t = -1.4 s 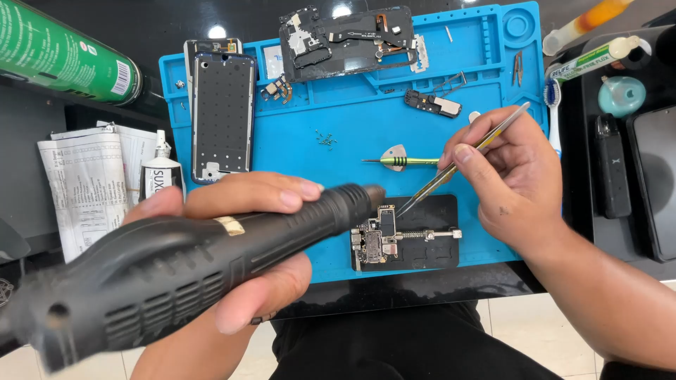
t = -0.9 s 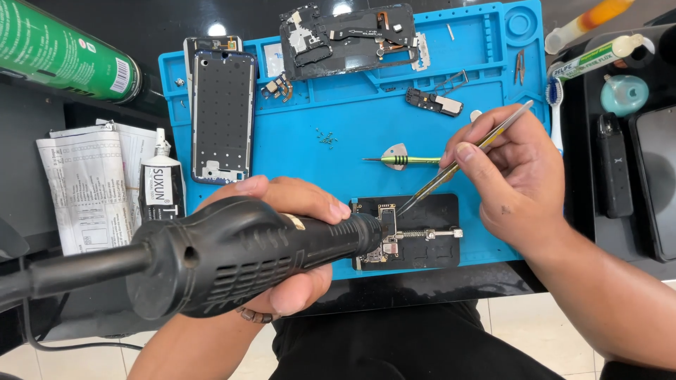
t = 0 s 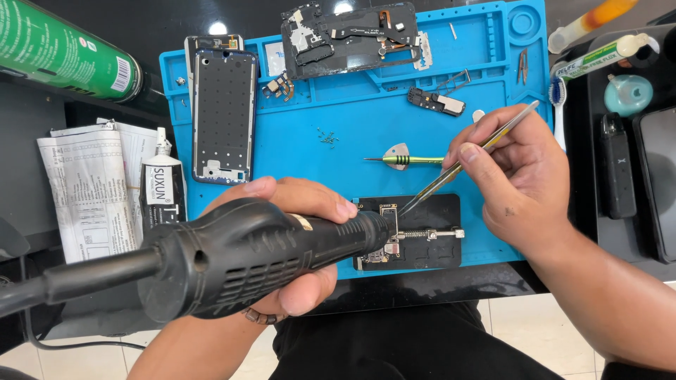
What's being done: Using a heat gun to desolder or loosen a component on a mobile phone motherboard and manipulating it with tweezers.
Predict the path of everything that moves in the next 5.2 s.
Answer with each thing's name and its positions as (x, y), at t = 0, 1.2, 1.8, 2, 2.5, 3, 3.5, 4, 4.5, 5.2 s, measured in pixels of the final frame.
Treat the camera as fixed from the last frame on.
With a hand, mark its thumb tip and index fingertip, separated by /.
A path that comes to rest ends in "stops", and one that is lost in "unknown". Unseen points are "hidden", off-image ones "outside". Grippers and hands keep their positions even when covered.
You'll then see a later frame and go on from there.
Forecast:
left hand: (304, 301)/(260, 190) (313, 305)/(263, 189) (318, 303)/(264, 186) (314, 298)/(257, 193) (316, 308)/(259, 190) (317, 311)/(262, 193) (309, 309)/(253, 193) (317, 311)/(261, 189) (305, 305)/(253, 191) (302, 306)/(248, 190)

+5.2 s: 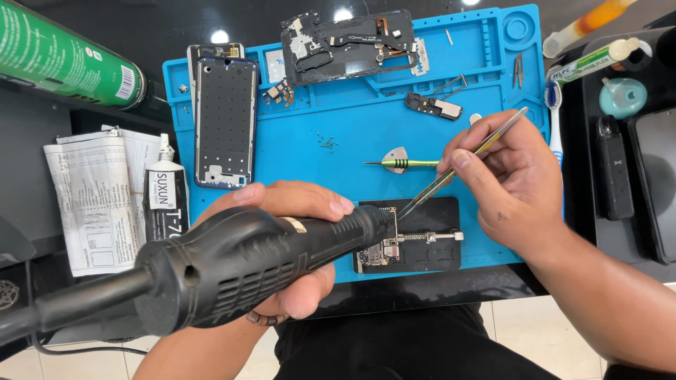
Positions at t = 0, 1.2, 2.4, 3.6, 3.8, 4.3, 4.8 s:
black hot air gun: (260, 259) (250, 240) (265, 288) (253, 268) (243, 247) (249, 241) (253, 250)
metal tweezers: (463, 164) (483, 157) (453, 188) (451, 179) stops
left hand: (301, 307)/(249, 195) (254, 274)/(233, 160) (294, 336)/(295, 231) (279, 312)/(266, 196) (257, 285)/(222, 168) (266, 277)/(224, 159) (271, 291)/(237, 168)
right hand: (456, 151)/(468, 148) (481, 137)/(484, 133) (470, 158)/(457, 174) (468, 148)/(457, 164) stops

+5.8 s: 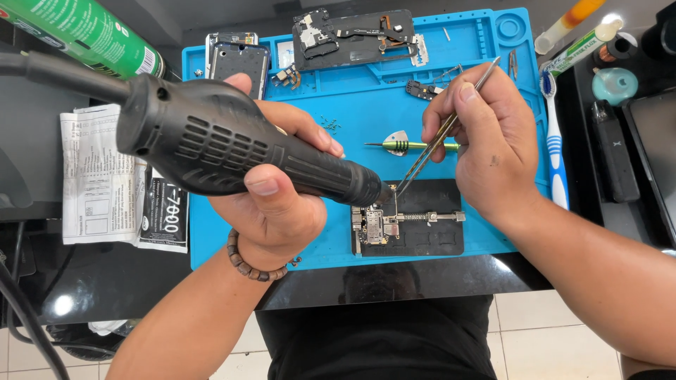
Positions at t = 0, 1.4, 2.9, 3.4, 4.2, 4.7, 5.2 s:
black hot air gun: (248, 150) (249, 155) (245, 155) (252, 157) (253, 160) (249, 158) (237, 158)
left hand: (268, 173)/(250, 85) (274, 185)/(249, 90) (270, 182)/(257, 104) (278, 185)/(253, 100) (277, 185)/(297, 124) (272, 185)/(297, 135) (256, 179)/(234, 91)
right hand: (463, 91)/(452, 113) (463, 89)/(452, 112) (464, 89)/(455, 111) (460, 87)/(454, 112) (460, 89)/(448, 115) (461, 88)/(449, 114) (460, 98)/(440, 123)

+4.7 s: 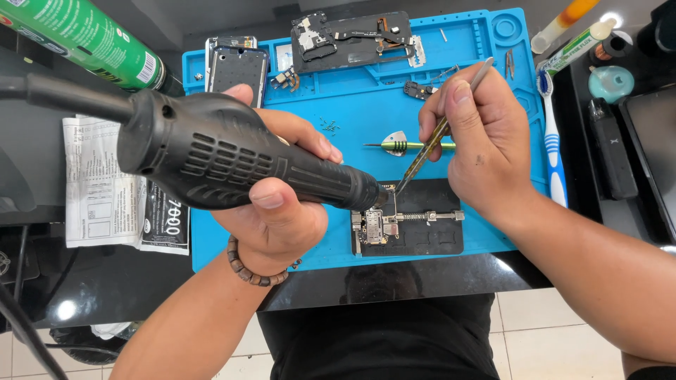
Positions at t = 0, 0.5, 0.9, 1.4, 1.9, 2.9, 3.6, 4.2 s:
black hot air gun: (248, 158) (236, 159) (245, 159) (260, 158) (258, 161) (255, 154) (257, 147) (258, 145)
metal tweezers: (444, 126) (445, 130) (444, 132) (450, 126) (452, 127) (451, 128) (458, 122) (457, 121)
left hand: (271, 184)/(296, 136) (254, 179)/(233, 93) (257, 178)/(226, 93) (278, 178)/(253, 106) (270, 179)/(241, 98) (264, 172)/(241, 106) (263, 165)/(242, 95) (255, 165)/(240, 93)
right hand: (457, 88)/(446, 113) (456, 98)/(437, 122) (459, 97)/(434, 124) (467, 89)/(444, 121) (473, 88)/(449, 121) (471, 88)/(449, 121) (481, 83)/(455, 118) (481, 82)/(456, 116)

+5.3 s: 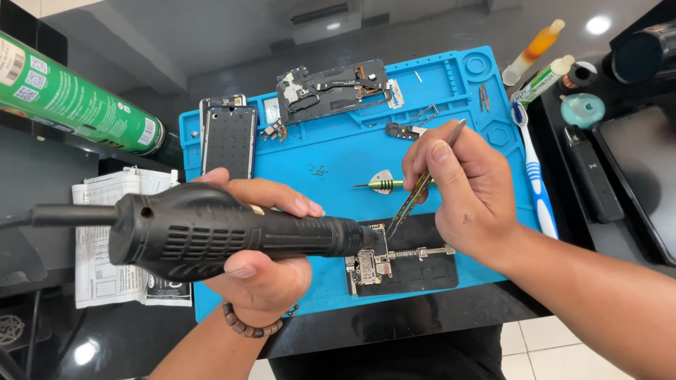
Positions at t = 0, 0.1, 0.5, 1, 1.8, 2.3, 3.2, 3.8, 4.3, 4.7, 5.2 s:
black hot air gun: (237, 232) (236, 237) (227, 240) (223, 249) (221, 251) (225, 254) (226, 254) (229, 252) (226, 247) (229, 249) (212, 232)
left hand: (238, 261)/(221, 176) (242, 262)/(219, 188) (231, 269)/(213, 182) (235, 280)/(230, 195) (232, 281)/(262, 204) (241, 285)/(235, 200) (245, 284)/(228, 198) (245, 282)/(238, 197) (241, 278)/(242, 200) (240, 276)/(237, 198) (211, 261)/(203, 165)

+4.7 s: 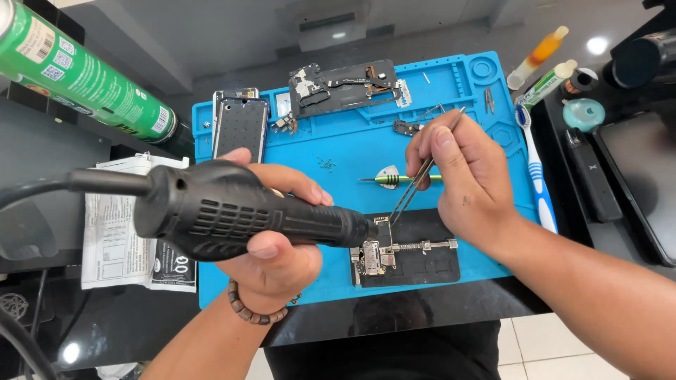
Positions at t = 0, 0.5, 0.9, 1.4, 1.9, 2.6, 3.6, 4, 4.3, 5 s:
black hot air gun: (251, 215) (236, 200) (246, 206) (249, 212) (259, 214) (259, 214) (256, 215) stops
left hand: (266, 234)/(257, 172) (239, 219)/(226, 140) (261, 226)/(240, 142) (273, 236)/(251, 162) (280, 241)/(255, 166) (286, 238)/(260, 162) (281, 239)/(250, 168) (282, 239)/(250, 156) (279, 238)/(245, 160) (272, 238)/(249, 166)

